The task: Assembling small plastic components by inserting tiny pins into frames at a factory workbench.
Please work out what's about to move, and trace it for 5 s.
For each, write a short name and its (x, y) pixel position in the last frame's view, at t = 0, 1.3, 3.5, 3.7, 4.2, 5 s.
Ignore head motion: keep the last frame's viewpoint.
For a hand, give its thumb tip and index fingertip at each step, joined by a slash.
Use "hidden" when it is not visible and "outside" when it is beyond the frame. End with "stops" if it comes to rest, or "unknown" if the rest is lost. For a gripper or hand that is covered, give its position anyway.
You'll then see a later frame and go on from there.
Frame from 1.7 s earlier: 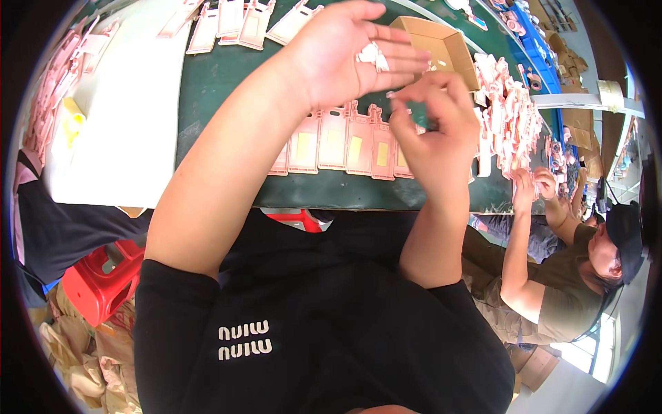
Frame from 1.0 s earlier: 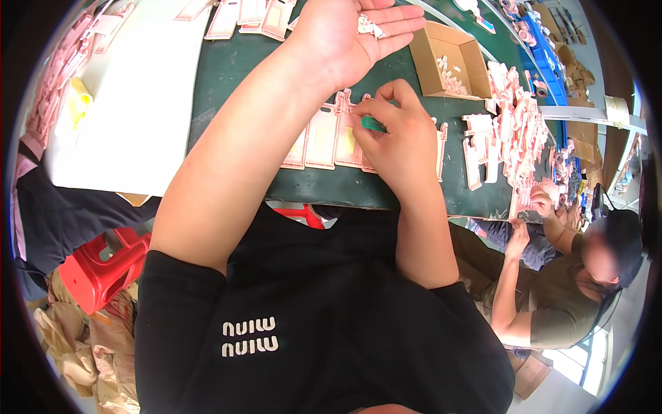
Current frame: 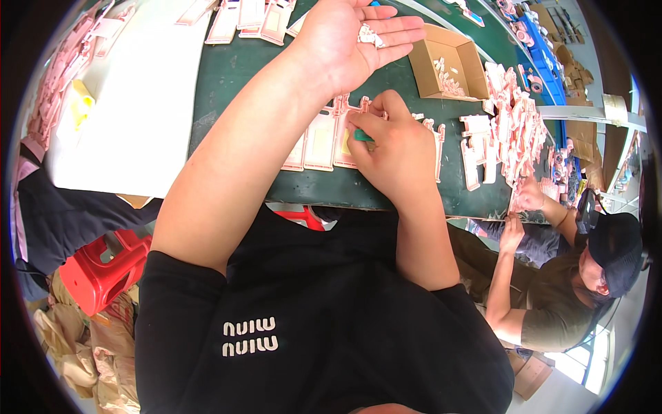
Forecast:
green-handled pick tool: (363, 136) (380, 136) (476, 87) (473, 84) (475, 80) (357, 123)
handful of tiny pink pins: (369, 36) (370, 36) (396, 73) (391, 74) (436, 91) hidden
left hand: outside/(396, 12) outside/(396, 13) (436, 51)/(441, 64) (433, 56)/(431, 66) (436, 87)/(428, 96) outside
right hand: (357, 133)/(353, 118) (367, 131)/(366, 119) (447, 53)/(445, 49) (442, 55)/(439, 49) (444, 55)/(441, 53) (343, 125)/(343, 113)

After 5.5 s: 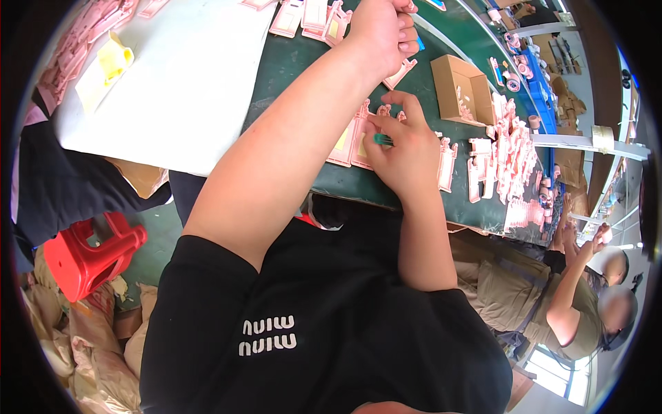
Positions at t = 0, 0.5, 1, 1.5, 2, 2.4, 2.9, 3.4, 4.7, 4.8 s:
green-handled pick tool: (383, 140) (387, 143) (470, 156) (473, 147) (476, 138) (466, 140) (438, 132) (409, 120) (358, 137) (360, 140)
handful of tiny pink pins: hidden (438, 28) (447, 112) hidden hidden hidden hidden hidden hidden hidden
left hand: (401, 4)/(399, 12) (428, 19)/(423, 29) (448, 106)/(443, 115) (460, 103)/(453, 109) (454, 102)/(448, 105) (448, 97)/(442, 102) (432, 98)/(421, 105) outside outside outside
right hand: (372, 133)/(374, 126) (378, 134)/(377, 123) (455, 125)/(463, 113) (453, 112)/(468, 106) (455, 111)/(461, 101) (454, 116)/(461, 112) (434, 120)/(442, 114) (395, 116)/(405, 110) (355, 134)/(355, 124) (357, 135)/(355, 122)

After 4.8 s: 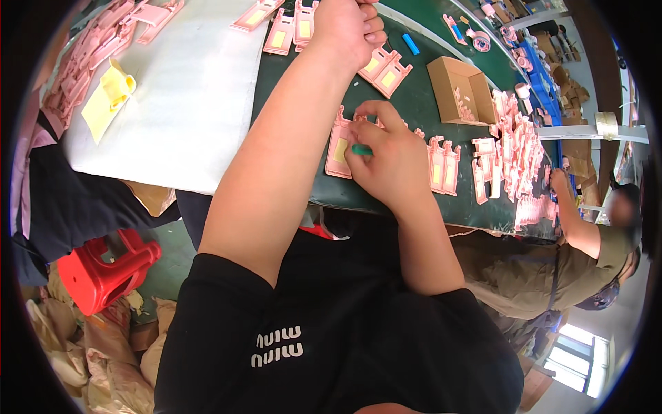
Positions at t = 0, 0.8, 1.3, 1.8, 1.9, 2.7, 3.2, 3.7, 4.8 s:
green-handled pick tool: (361, 150) (484, 201) (466, 193) (462, 191) stops
left hand: outside/(360, 2) (451, 153)/(455, 147) (434, 156)/(436, 148) (433, 159)/(437, 152) (433, 159)/(437, 151) (433, 160)/(438, 151) (432, 156)/(438, 150) (429, 158)/(438, 150) (422, 171)/(442, 153)
right hand: (357, 146)/(355, 133) (482, 178)/(469, 183) (459, 171)/(456, 173) (455, 176)/(455, 174) (455, 176)/(455, 173) (455, 172)/(453, 170) stops

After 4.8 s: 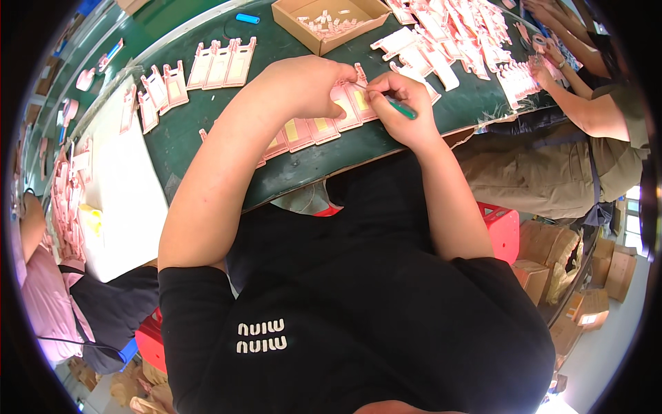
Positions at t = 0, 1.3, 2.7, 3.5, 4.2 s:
green-handled pick tool: (393, 103) (397, 104) (381, 113) stops
left hand: (333, 116)/(350, 82) (327, 112)/(325, 95) (317, 106)/(326, 90) stops
right hand: (370, 93)/(370, 96) (369, 90)/(366, 92) (357, 97)/(358, 100) (357, 98)/(357, 101) (351, 101)/(349, 102)

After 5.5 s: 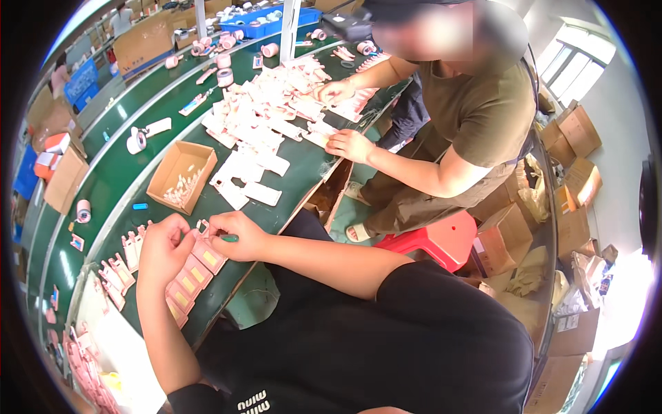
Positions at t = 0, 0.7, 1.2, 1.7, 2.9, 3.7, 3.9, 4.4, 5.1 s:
green-handled pick tool: (223, 237) (230, 236) (241, 227) (240, 230) (237, 246) (232, 247) (231, 248) (248, 229) (218, 245)
pink plastic frame with yellow sticker: (213, 256) (213, 256) (213, 256) (213, 256) (213, 256) (213, 256) (213, 256) (213, 256) (201, 235)
left hand: (192, 238)/(184, 240) (217, 322)/(224, 316) (196, 269)/(192, 263) (206, 253)/(200, 250) (207, 257)/(202, 250) (207, 256)/(201, 246) (208, 255)/(201, 246) (149, 249)/(158, 245) (182, 329)/(185, 325)
right hand: (213, 239)/(215, 238) (211, 235)/(211, 232) (221, 227)/(221, 230) (217, 236)/(223, 236) (226, 245)/(223, 244) (221, 252)/(218, 249) (221, 252)/(218, 248) (230, 227)/(227, 231) (217, 243)/(215, 239)

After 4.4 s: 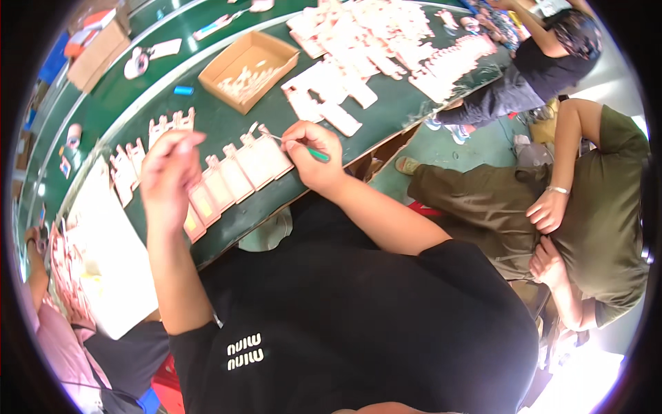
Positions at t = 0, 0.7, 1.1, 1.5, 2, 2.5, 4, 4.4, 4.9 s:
green-handled pick tool: (309, 151) (263, 158) (297, 143) (341, 137) (362, 114) (393, 113) (310, 148) (306, 132) (289, 147)
pink plastic frame with yellow sticker: (192, 224) (192, 224) (192, 224) (192, 224) (192, 224) (192, 224) (205, 208) (225, 197) (226, 194)
pink plastic frame with yellow sticker: (205, 204) (205, 204) (205, 204) (205, 204) (205, 204) (205, 204) (217, 191) (235, 177) (235, 176)
pink plastic frame with yellow sticker: (219, 190) (219, 190) (219, 190) (219, 190) (219, 190) (219, 190) (232, 175) (247, 160) (247, 159)
pink plastic frame with yellow sticker: (236, 179) (236, 179) (236, 179) (236, 179) (236, 179) (236, 179) (249, 162) (261, 146) (257, 146)
pink plastic frame with yellow sticker: (253, 168) (248, 164) (279, 148) (312, 140) (347, 123) (374, 128) (379, 109) stops
pink plastic frame with yellow sticker: (272, 157) (253, 141) (285, 133) (322, 127) (354, 120) (381, 115) (390, 102) stops
left hand: (184, 146)/(196, 143) (193, 246)/(199, 242) (187, 254)/(192, 250) (201, 243)/(205, 239) (287, 166)/(258, 152) (320, 117)/(279, 102) (198, 209)/(193, 221) (204, 195)/(201, 195) (211, 191)/(208, 192)
right hand: (287, 143)/(283, 146) (263, 155)/(263, 150) (294, 144)/(296, 139) (337, 140)/(342, 133) (358, 120)/(359, 114) (390, 122)/(392, 114) (287, 141)/(277, 143) (278, 127)/(276, 139) (261, 145)/(255, 143)

